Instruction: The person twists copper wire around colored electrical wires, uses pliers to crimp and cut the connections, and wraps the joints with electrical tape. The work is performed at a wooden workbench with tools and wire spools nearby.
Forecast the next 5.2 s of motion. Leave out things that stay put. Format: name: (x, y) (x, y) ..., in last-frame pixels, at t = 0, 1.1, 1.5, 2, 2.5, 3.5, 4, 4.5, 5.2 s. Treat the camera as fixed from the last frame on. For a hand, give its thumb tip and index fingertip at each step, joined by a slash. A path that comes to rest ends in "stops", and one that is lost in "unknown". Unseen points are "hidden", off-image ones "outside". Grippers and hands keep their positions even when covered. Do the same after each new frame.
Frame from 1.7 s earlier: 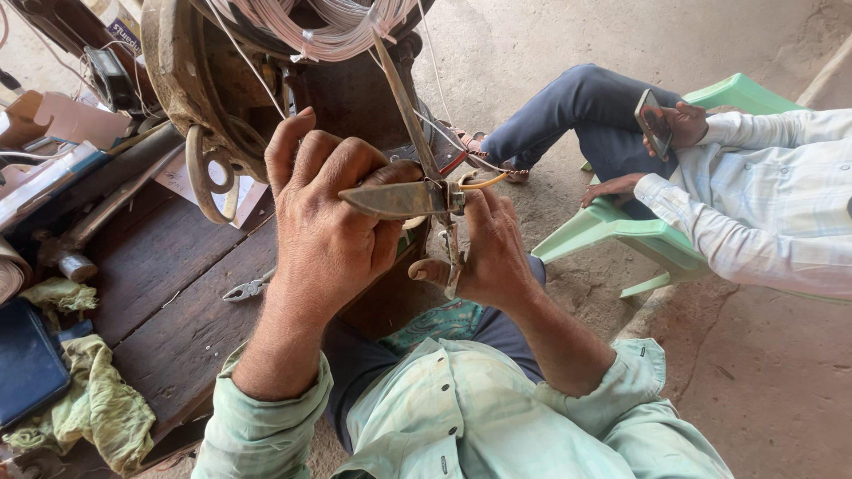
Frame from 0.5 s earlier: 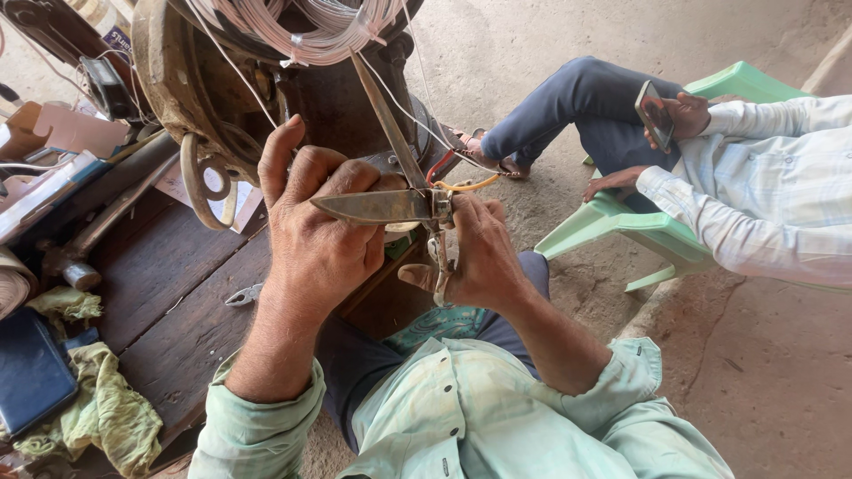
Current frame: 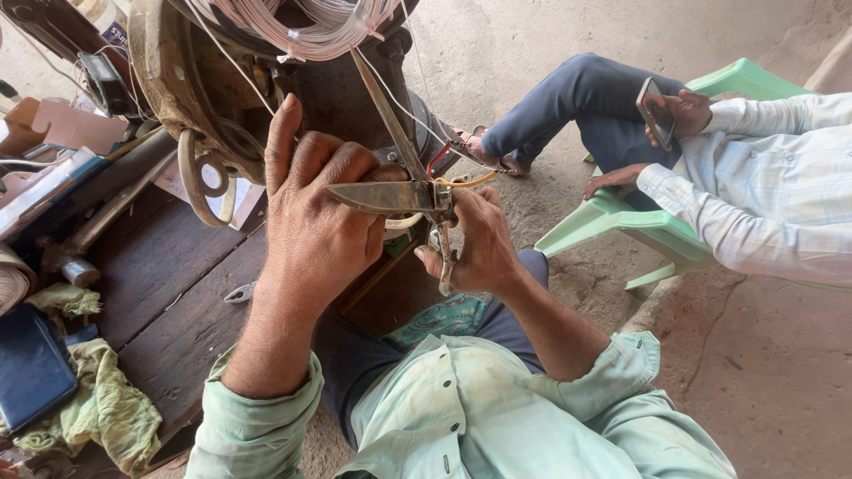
metal scissors: (430, 196) (419, 266) (321, 233) (306, 223) stops
grey-handled pliers: (242, 293) (242, 293) (277, 277) (290, 313) (450, 276) (503, 207) (495, 212) (500, 232) (576, 158)
cable with red, yellow and blue wires: (405, 221) (430, 186) (430, 186) (430, 186) (430, 186) (415, 200) (408, 203) (421, 191) (432, 165)
left hand: (383, 191)/(404, 180) (164, 266)/(114, 260) (305, 310)/(271, 284) (304, 327)/(291, 316) (431, 276)/(440, 248) (403, 184)/(405, 171) (395, 185)/(403, 176) (395, 200)/(390, 166) (465, 159)/(425, 83)
right hand: (422, 257)/(431, 194) (432, 305)/(455, 293) (362, 254)/(363, 235) (364, 309)/(364, 278) (442, 295)/(436, 276) (508, 246)/(502, 206) (509, 247)/(510, 216) (525, 266)/(507, 267) (592, 210)/(586, 165)

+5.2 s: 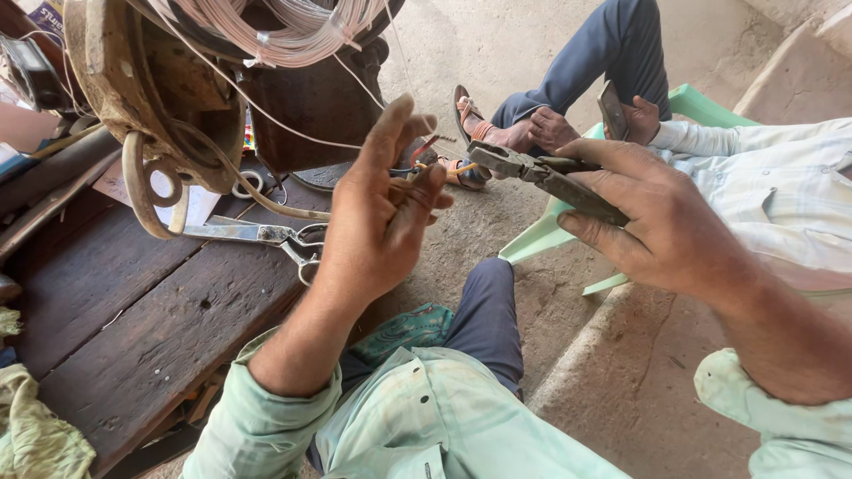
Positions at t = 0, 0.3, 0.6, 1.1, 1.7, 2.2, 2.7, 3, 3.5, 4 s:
grey-handled pliers: (546, 177) (549, 170) (546, 157) (537, 158) (528, 167) (555, 154) (570, 185) (567, 189) (553, 196) (521, 254)
cable with red, yellow and blue wires: (406, 180) (437, 185) (437, 191) (433, 198) (432, 193) (413, 181) (377, 215) (380, 222) (376, 220) (388, 188)
left hand: (443, 177)/(402, 99) (431, 165)/(436, 143) (438, 169)/(443, 163) (438, 173)/(443, 179) (432, 173)/(432, 176) (430, 179)/(415, 132) (474, 208)/(444, 154) (475, 186)/(480, 174) (467, 191)/(472, 181) (454, 226)/(449, 182)
right hand: (563, 229)/(557, 185) (564, 198)/(590, 157) (604, 135)/(601, 113) (580, 131)/(575, 108) (562, 165)/(599, 157) (581, 199)/(585, 159) (598, 224)/(595, 185) (586, 231)/(585, 197) (586, 235)/(587, 205) (556, 279)/(551, 278)

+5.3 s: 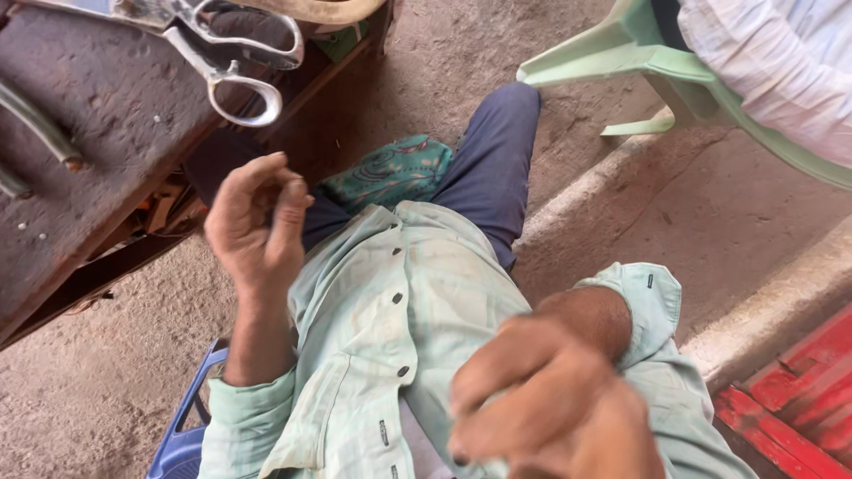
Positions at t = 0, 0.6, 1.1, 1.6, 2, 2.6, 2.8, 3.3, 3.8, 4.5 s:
cable with red, yellow and blue wires: outside outside outside outside (321, 67) (327, 111) (313, 107) (294, 86) (385, 86) (320, 90)
left hand: (300, 183)/(281, 159) (257, 107)/(203, 46) unknown
right hand: outside/(564, 477) (476, 153)/(489, 102) (361, 46)/outside (319, 82)/outside (306, 141)/(275, 94) (346, 132)/(343, 96) (340, 133)/(337, 98) (328, 144)/(320, 91) (326, 176)/(323, 142) (497, 61)/outside

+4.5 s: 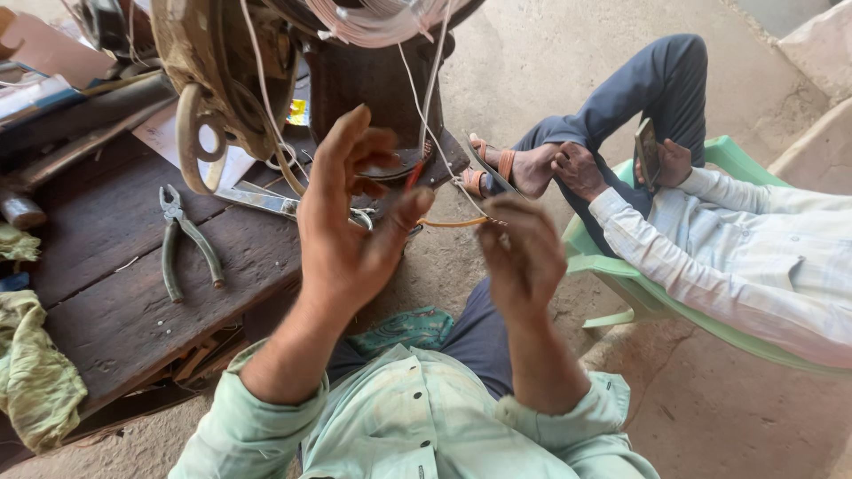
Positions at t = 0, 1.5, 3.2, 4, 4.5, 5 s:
roll of black electrical tape: (281, 156) (281, 156) (281, 156) (269, 206) (358, 278) (379, 296)
cable with red, yellow and blue wires: (418, 224) (403, 251) (401, 234) stops
left hand: (418, 198)/(370, 135) (430, 264)/(425, 252) (288, 202)/(272, 186) (288, 199)/(284, 190) (353, 310)/(326, 285) (356, 325)/(348, 286)
right hand: (477, 233)/(485, 207) (468, 206)/(475, 210) unknown

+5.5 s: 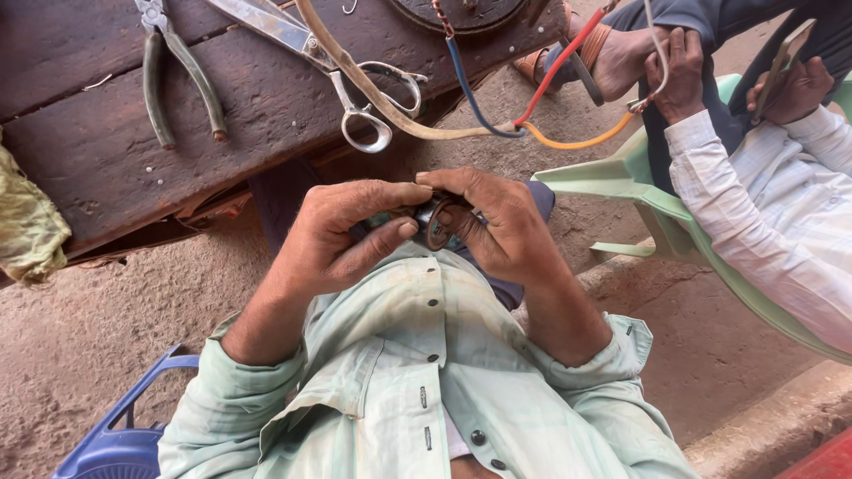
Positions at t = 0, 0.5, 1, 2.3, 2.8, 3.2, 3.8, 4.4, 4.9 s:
roll of black electrical tape: (439, 222) (441, 239) (441, 246) (476, 225) (598, 205) (646, 192) (639, 175) outside outside
cable with red, yellow and blue wires: (486, 130) (486, 130) (486, 130) (486, 130) (486, 130) (531, 128) (429, 114) (495, 89) (482, 139)
left hand: (410, 226)/(419, 189) (415, 238)/(421, 215) (415, 231)/(413, 223) (417, 178)/(431, 184) (554, 117)/(543, 42) outside outside (566, 195)/(567, 118) (511, 178)/(516, 74)
right hand: (439, 212)/(431, 180) (440, 226)/(428, 202) (439, 232)/(433, 215) (480, 257)/(483, 226) (576, 251)/(566, 213) (627, 241)/(624, 162) (626, 227)/(605, 163) outside outside

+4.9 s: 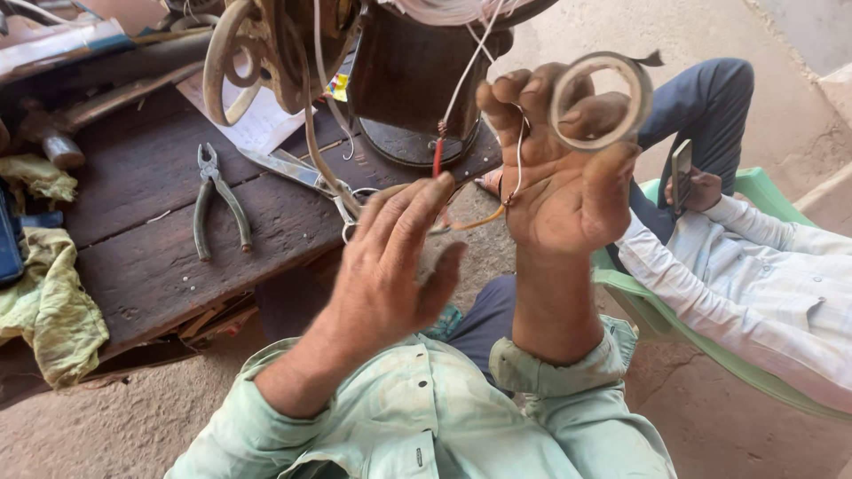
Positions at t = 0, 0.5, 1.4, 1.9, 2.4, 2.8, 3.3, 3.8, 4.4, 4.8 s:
roll of black electrical tape: (600, 101) (618, 93) (446, 201) (457, 213) (447, 225) (447, 227) (462, 241) (461, 186) (469, 243) (469, 252)
cable with red, yellow and blue wires: (437, 226) (415, 203) (392, 232) (398, 230) (396, 237) (394, 233) (388, 209) (405, 211) (396, 210) (396, 210)
left hand: (457, 247)/(442, 182) (417, 211)/(411, 145) (429, 231)/(425, 175) (427, 226)/(427, 205) (427, 232)/(418, 186) (425, 231)/(428, 208) (427, 242)/(447, 203) (453, 244)/(450, 223) (454, 241)/(443, 234) (442, 254)/(449, 224)
right hand: (626, 152)/(567, 131) (645, 144)/(578, 126) (447, 245)/(446, 214) (461, 258)/(464, 228) (446, 268)/(441, 247) (448, 269)/(443, 245) (480, 277)/(475, 246) (466, 207)/(478, 166) (504, 256)/(476, 225) (511, 281)/(497, 259)

